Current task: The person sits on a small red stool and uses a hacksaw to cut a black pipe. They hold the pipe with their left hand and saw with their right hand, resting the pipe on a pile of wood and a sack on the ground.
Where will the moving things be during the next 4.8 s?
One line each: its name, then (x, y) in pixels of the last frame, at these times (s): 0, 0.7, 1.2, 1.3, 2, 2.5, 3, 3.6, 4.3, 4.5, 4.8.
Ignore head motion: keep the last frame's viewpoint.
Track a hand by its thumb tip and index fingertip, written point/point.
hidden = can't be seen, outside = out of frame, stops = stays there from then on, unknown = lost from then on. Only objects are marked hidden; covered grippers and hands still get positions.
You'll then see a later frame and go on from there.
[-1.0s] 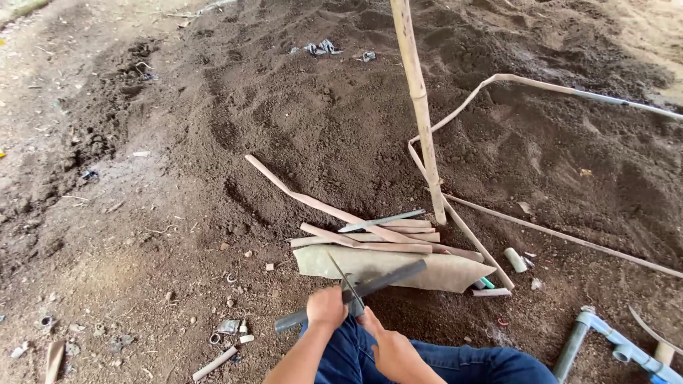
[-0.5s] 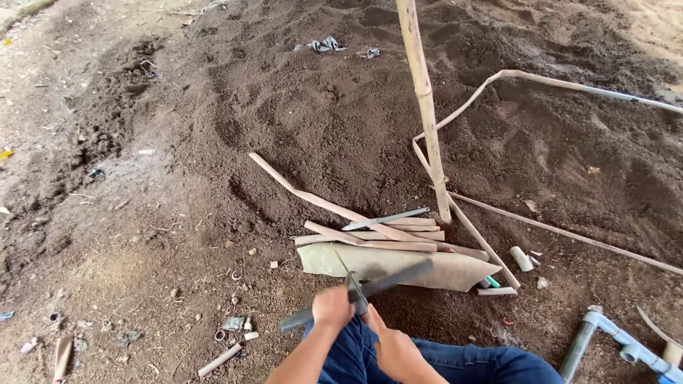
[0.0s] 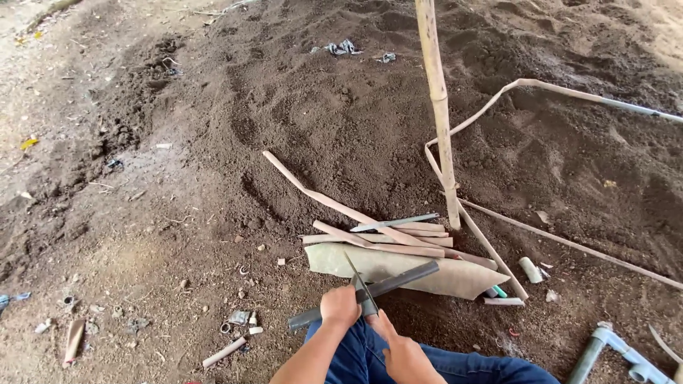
black pipe: (366, 293) (369, 289) (365, 288) (362, 287) (356, 286) (355, 293) (353, 294) (352, 293) (342, 299) (343, 307) (333, 311)
hacksaw blade: (362, 282) (360, 276) (358, 277) (363, 287) (352, 282) (349, 287) (351, 288) (351, 286) (354, 310) (349, 308) (346, 327)
left hand: (352, 301)/(347, 301) (355, 298)/(349, 298) (352, 295)/(347, 296) (351, 294)/(345, 295) (342, 297)/(336, 295) (339, 302)/(338, 299) (336, 302)/(334, 300) (340, 303)/(335, 295) (334, 308)/(326, 304) (333, 315)/(325, 309) (322, 321)/(316, 316)
right hand: (390, 357)/(387, 313) (388, 349)/(380, 303) (387, 349)/(382, 304) (396, 368)/(390, 322) (383, 354)/(377, 309) (376, 356)/(369, 318) (379, 358)/(371, 318) (377, 357)/(372, 320) outside/(372, 344) (365, 377)/(367, 335) outside/(368, 358)

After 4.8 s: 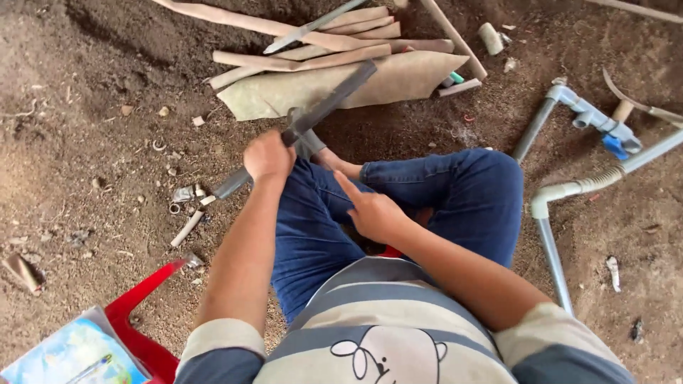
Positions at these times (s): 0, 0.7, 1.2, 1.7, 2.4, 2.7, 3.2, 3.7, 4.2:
black pipe: (295, 132) (328, 132) (322, 112) (326, 108) (312, 119) (281, 110) (325, 98) (366, 102) (358, 110)
hacksaw blade: (309, 149) (313, 134) (313, 108) (324, 106) (340, 134) (350, 134) (409, 111) (415, 128) (383, 133)
left hand: (285, 147)/(277, 143) (296, 146)/(297, 132) (308, 125)/(303, 124) (316, 120)/(310, 119) (314, 130)/(296, 134) (275, 140)/(259, 147) (302, 136)/(286, 127) (348, 124)/(337, 114) (324, 137)/(317, 127)
right hand: (351, 217)/(340, 173) (356, 203)/(349, 160) (355, 178)/(338, 132) (368, 177)/(358, 131) (382, 199)/(370, 155) (387, 209)/(382, 165) (419, 188)/(432, 147) (426, 184)/(430, 146) (414, 193)/(407, 160)

